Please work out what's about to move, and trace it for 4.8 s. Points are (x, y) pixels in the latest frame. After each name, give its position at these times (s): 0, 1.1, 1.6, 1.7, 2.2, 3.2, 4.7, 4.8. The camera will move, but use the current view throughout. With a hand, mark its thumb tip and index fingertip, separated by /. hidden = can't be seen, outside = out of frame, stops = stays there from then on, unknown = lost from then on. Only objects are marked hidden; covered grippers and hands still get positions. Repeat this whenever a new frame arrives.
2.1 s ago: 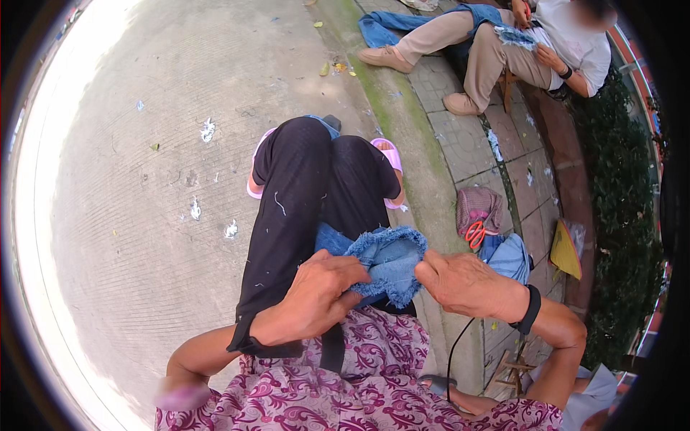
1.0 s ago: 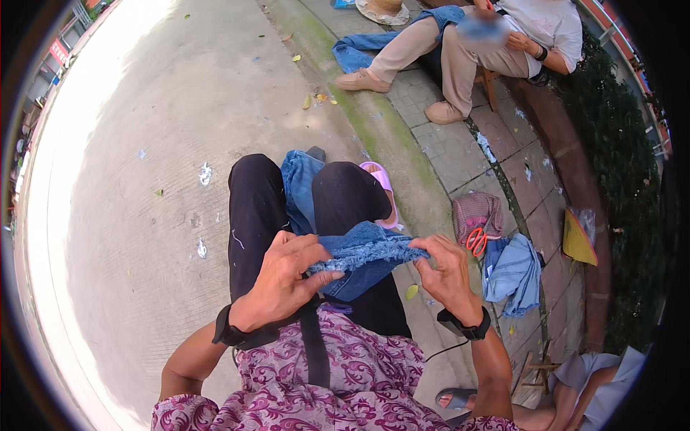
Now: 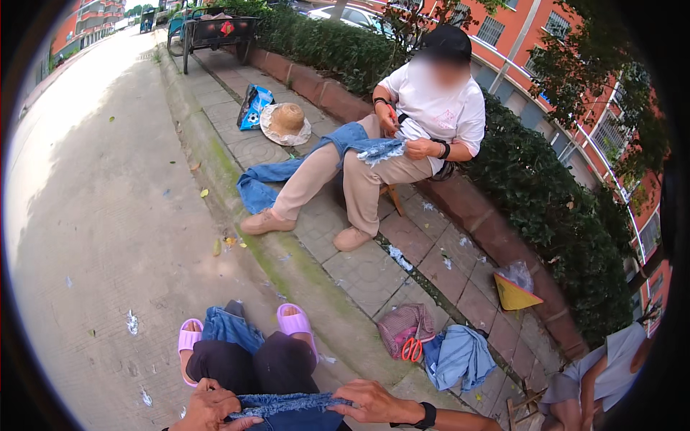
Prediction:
frayed blue jeans: (291, 414) (290, 408) (289, 408) (290, 409) outside outside outside outside
left hand: (259, 425)/(238, 419) (272, 395)/(252, 397) (273, 408)/(265, 398) (272, 409)/(266, 398) (269, 427)/(275, 420) outside/(288, 430) outside outside
right hand: (329, 409)/(335, 402) (316, 378)/(317, 384) (320, 371)/(322, 378) (322, 372)/(326, 379) (363, 415)/(357, 409) (304, 428)/(305, 422) outside outside

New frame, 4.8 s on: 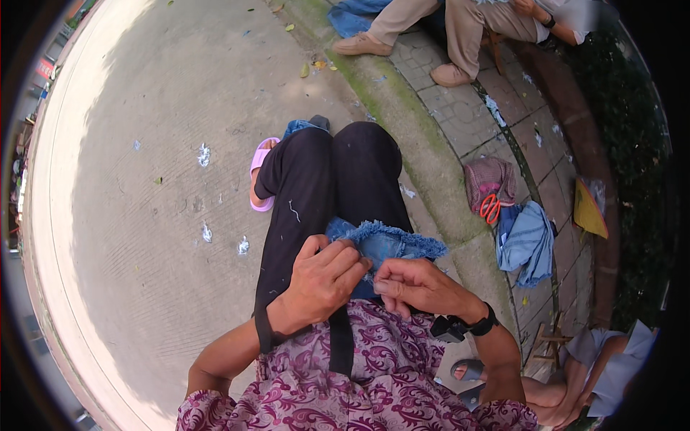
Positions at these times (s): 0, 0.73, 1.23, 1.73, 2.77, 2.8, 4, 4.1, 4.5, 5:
frayed blue jeans: (383, 248) (396, 249) (386, 265) (385, 274) (339, 239) (338, 238) (322, 259) (321, 259) (328, 262) (333, 226)
left hand: (355, 278)/(366, 262) (384, 308)/(400, 277) (356, 328)/(365, 314) (351, 328)/(355, 317) (304, 298)/(300, 288) (305, 299)/(303, 292) (291, 241)/(291, 247) (290, 241)/(291, 243) (307, 233)/(307, 237) (315, 165)/(314, 171)
right hand: (379, 293)/(377, 294) (407, 307)/(403, 303) (385, 322)/(382, 302) (382, 328)/(382, 321) (323, 287)/(324, 279) (318, 288)/(319, 280) (310, 258)/(301, 234) (311, 257)/(304, 236) (316, 238)/(309, 214) (323, 171)/(322, 158)

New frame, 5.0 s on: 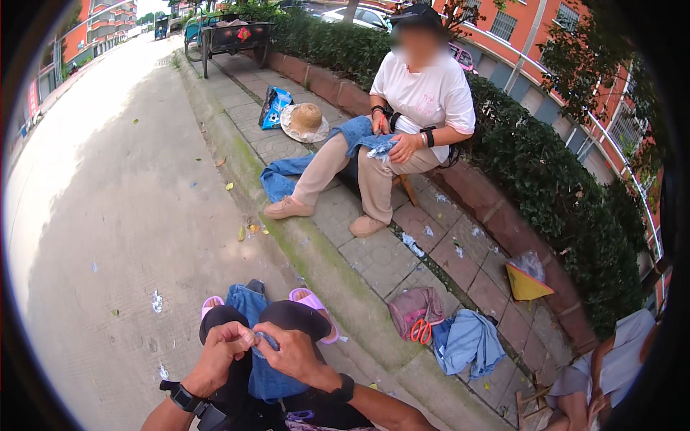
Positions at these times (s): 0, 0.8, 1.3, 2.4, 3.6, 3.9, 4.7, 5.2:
left hand: (252, 336)/(252, 340) (257, 350)/(262, 361) (255, 351)/(262, 361) (258, 352)/(267, 362) (258, 352)/(266, 362) (257, 352)/(265, 362) (245, 349)/(252, 359) (251, 349)/(254, 358)
right hand: (259, 338)/(257, 328) (262, 350)/(258, 340) (261, 351)/(259, 342) (264, 351)/(260, 343) (263, 351)/(260, 343) (263, 350)/(260, 341) (348, 358)/(345, 360) (408, 347)/(413, 342)

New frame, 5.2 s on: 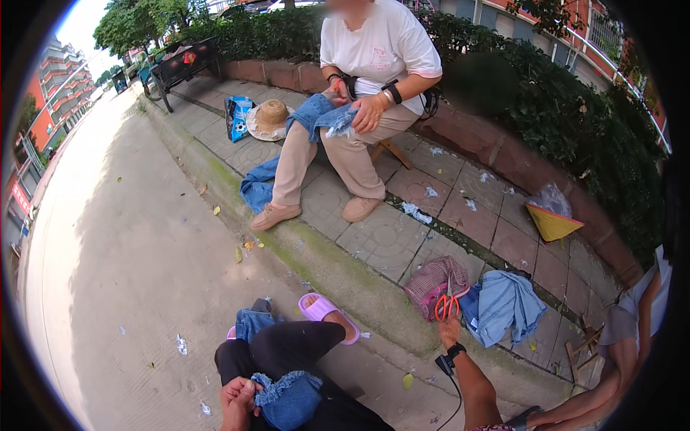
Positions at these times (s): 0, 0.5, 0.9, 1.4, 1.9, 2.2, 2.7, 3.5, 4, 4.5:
frayed blue jeans: (289, 399) (298, 381) (296, 388) (294, 398) (287, 404) (287, 402) (282, 403) (282, 400) (278, 406) (274, 409)
orange-handled scissors: (447, 300) (447, 301) (445, 306) (400, 350) outside outside (283, 428) (287, 418) (422, 311) (441, 314)
left hand: (251, 382)/(256, 389) (260, 378)/(265, 390) (263, 380)/(269, 391) (257, 385)/(269, 392) (250, 398)/(258, 399) (247, 401)/(255, 402) (253, 405)/(262, 408) (253, 409)/(258, 411) (221, 389)/(229, 394) (214, 390)/(223, 394)
right hand: (440, 323)/(444, 317) (440, 313)/(453, 303) (444, 315)/(452, 310) (399, 351)/(404, 343) outside outside outside/(319, 428) (302, 426)/(313, 419) (419, 312)/(429, 319) (325, 370)/(319, 353)

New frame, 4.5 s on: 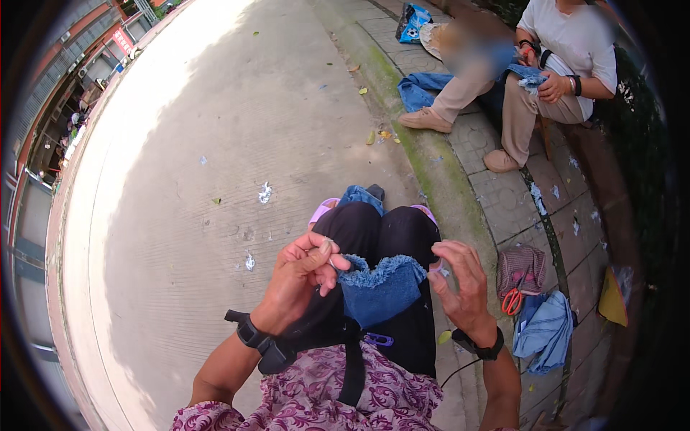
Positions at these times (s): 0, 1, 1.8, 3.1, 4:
frayed blue jeans: (379, 289) (369, 289) (367, 305) (380, 305) (373, 324)
left hand: (325, 241)/(332, 249) (309, 301)/(313, 310) (313, 341)/(310, 342) (253, 345)/(251, 351) (335, 320)/(325, 323)
right hand: (437, 275)/(443, 256) (326, 326)/(330, 315) (337, 340)/(337, 337) (349, 336)/(359, 336) (422, 340)/(425, 333)

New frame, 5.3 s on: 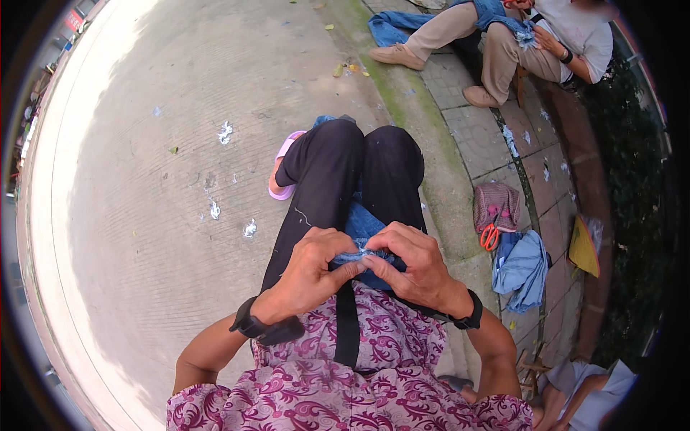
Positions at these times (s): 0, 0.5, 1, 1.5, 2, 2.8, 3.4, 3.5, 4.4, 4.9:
frayed blue jeans: (367, 250) (371, 254) (390, 262) (371, 245) (375, 254) (393, 260) (392, 260) (393, 261) (393, 262) (366, 254)
left hand: (366, 268)/(354, 260) (365, 272)/(359, 261) (352, 282)/(362, 266) (357, 280)/(367, 264) (356, 277)/(365, 258) stops
right hand: (377, 251)/(381, 247) (393, 237)/(394, 228) (429, 195)/(430, 188) (383, 276)/(389, 272) (399, 250)/(398, 238) (422, 214)/(428, 214) (413, 228)/(412, 219) (420, 219)/(419, 209) (426, 213)/(419, 196) (379, 258)/(375, 233)

